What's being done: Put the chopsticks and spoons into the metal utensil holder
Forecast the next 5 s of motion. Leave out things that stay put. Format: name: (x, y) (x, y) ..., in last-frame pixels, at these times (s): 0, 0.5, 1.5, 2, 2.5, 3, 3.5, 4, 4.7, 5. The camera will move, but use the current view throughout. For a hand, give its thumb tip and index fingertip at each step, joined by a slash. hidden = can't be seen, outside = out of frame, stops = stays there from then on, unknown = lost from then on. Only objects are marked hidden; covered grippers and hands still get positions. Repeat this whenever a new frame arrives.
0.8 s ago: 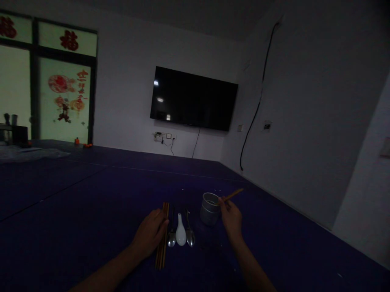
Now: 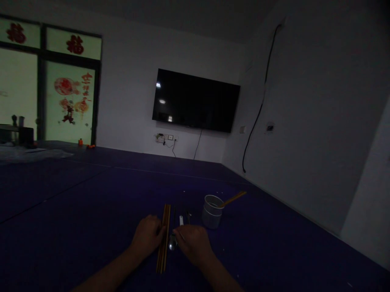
pair of wooden chopsticks: (161, 238) (161, 239) (158, 236) (157, 236) (159, 225) (157, 226) (174, 216) (209, 216) (232, 200) (230, 198)
left hand: (163, 226)/(160, 234) (162, 230)/(158, 237) (162, 230)/(156, 236) (162, 229)/(157, 235) (158, 231)/(156, 233) (157, 231)/(156, 233) (169, 226)/(167, 230) (173, 229)/(172, 229) (171, 226)/(171, 233) (171, 227)/(170, 235)
right hand: (176, 230)/(176, 239) (175, 231)/(177, 242) (182, 215)/(183, 228) (182, 223)/(183, 236) (181, 225)/(181, 236) (181, 224)/(181, 237) (179, 222)/(174, 227) (205, 214)/(197, 216) (225, 200)/(225, 207) (221, 202)/(224, 207)

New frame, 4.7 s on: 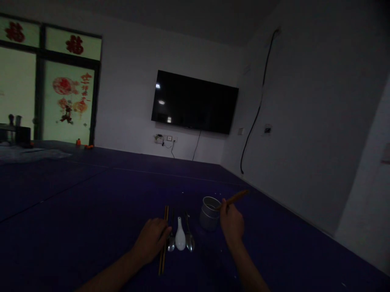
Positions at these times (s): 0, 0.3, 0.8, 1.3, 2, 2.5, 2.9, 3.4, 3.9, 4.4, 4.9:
pair of wooden chopsticks: (230, 201) (228, 199) (221, 197) stops
pair of wooden chopsticks: (164, 240) (164, 240) (164, 240) (164, 240) (163, 240) (161, 238) (159, 237) stops
left hand: (170, 227)/(169, 234) (170, 228)/(168, 236) (168, 230)/(165, 237) (166, 232)/(162, 239) (165, 232)/(160, 240) (163, 232)/(158, 240) (161, 231)/(155, 239) (161, 230)/(154, 238) (161, 231)/(156, 236) stops
right hand: (223, 201)/(223, 209) (219, 203)/(222, 208) (235, 200)/(237, 204) (177, 229)/(173, 225) (175, 230)/(170, 227) (174, 232)/(169, 229) (174, 232)/(169, 230) (173, 232)/(169, 233) (174, 232)/(170, 236) stops

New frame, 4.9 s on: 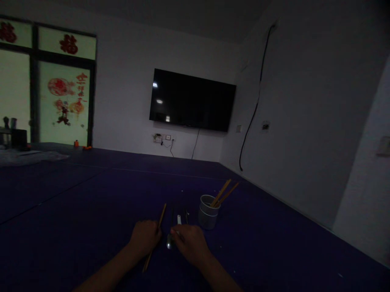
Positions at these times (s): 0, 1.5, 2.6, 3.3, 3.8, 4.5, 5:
pair of wooden chopsticks: (155, 235) (155, 234) (155, 235) (155, 235) (162, 218) (189, 223) (196, 218)
left hand: (159, 229)/(155, 233) (158, 229)/(155, 233) (158, 229)/(155, 234) (157, 230)/(155, 234) (162, 217)/(161, 224) (176, 236)/(175, 239) (179, 247)/(175, 248)
right hand: (173, 231)/(171, 236) (172, 233)/(172, 240) (172, 233)/(172, 241) (172, 232)/(172, 241) (172, 230)/(169, 230) (178, 228)/(173, 234) (188, 221)/(184, 232)

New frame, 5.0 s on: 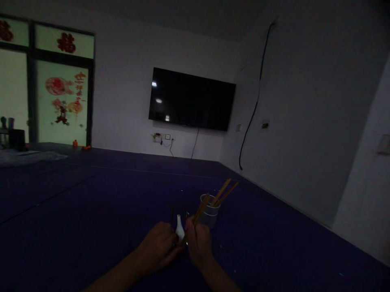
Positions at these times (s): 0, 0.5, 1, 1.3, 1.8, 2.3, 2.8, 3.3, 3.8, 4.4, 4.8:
pair of wooden chopsticks: (196, 218) (196, 215) (244, 217) (241, 204) (227, 196) stops
left hand: (180, 247)/(176, 248) (173, 237)/(171, 243) (173, 238)/(171, 244) (173, 238)/(171, 244) (174, 240)/(173, 244) (174, 241)/(174, 243) (173, 240)/(173, 243) (173, 240)/(170, 241) (172, 246)/(173, 240) stops
right hand: (188, 221)/(184, 232) (190, 217)/(186, 225) (228, 208)/(218, 206) (231, 198)/(225, 202) (217, 199)/(218, 207) (217, 197)/(222, 204) (235, 203)/(229, 213) (180, 222)/(181, 229) (176, 230)/(178, 238) (176, 235)/(174, 233) (176, 235)/(175, 231)

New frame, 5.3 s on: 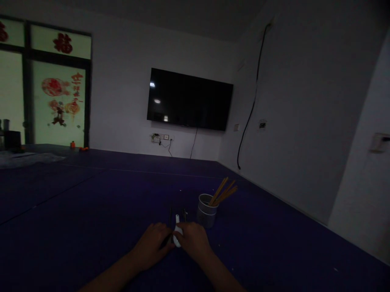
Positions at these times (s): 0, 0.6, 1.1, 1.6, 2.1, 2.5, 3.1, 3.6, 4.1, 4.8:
metal spoon: (169, 228) (168, 226) (174, 216) (186, 218) (230, 202) (225, 200) (223, 203) stops
left hand: (172, 245)/(173, 239) (172, 246)/(172, 240) (174, 250)/(174, 242) (173, 248)/(180, 245) (172, 237)/(179, 227) (172, 238)/(178, 231) (173, 239)/(179, 233) (172, 240)/(179, 234) (173, 241)/(179, 236) (173, 242)/(176, 244)
right hand: (176, 232)/(175, 230) (177, 230)/(180, 231) (180, 218)/(178, 217) (184, 213)/(179, 222) (228, 200)/(223, 201) (221, 198)/(217, 207) (216, 199)/(217, 200) (218, 199)/(218, 199) (221, 201)/(226, 196) (180, 228)/(181, 233)

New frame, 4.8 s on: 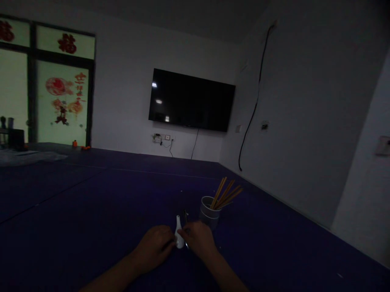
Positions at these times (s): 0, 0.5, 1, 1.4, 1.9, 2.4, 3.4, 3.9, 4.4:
white ceramic soup spoon: (179, 234) (179, 232) (178, 232) (176, 231) (171, 224) (170, 227) (193, 218) (216, 205) (214, 206)
left hand: (173, 243)/(176, 245) (172, 244)/(174, 246) (171, 242)/(173, 245) (170, 238)/(170, 243) (171, 232)/(171, 235) (174, 235)/(173, 229) (172, 238)/(176, 218) (172, 239)/(178, 227) (173, 240)/(179, 230)
right hand: (180, 229)/(182, 235) (178, 236)/(183, 239) (176, 237)/(182, 237) (175, 237)/(181, 235) (174, 233)/(179, 239) (177, 240)/(176, 245) (195, 220)/(191, 220) (219, 202)/(216, 203) (213, 202)/(212, 207)

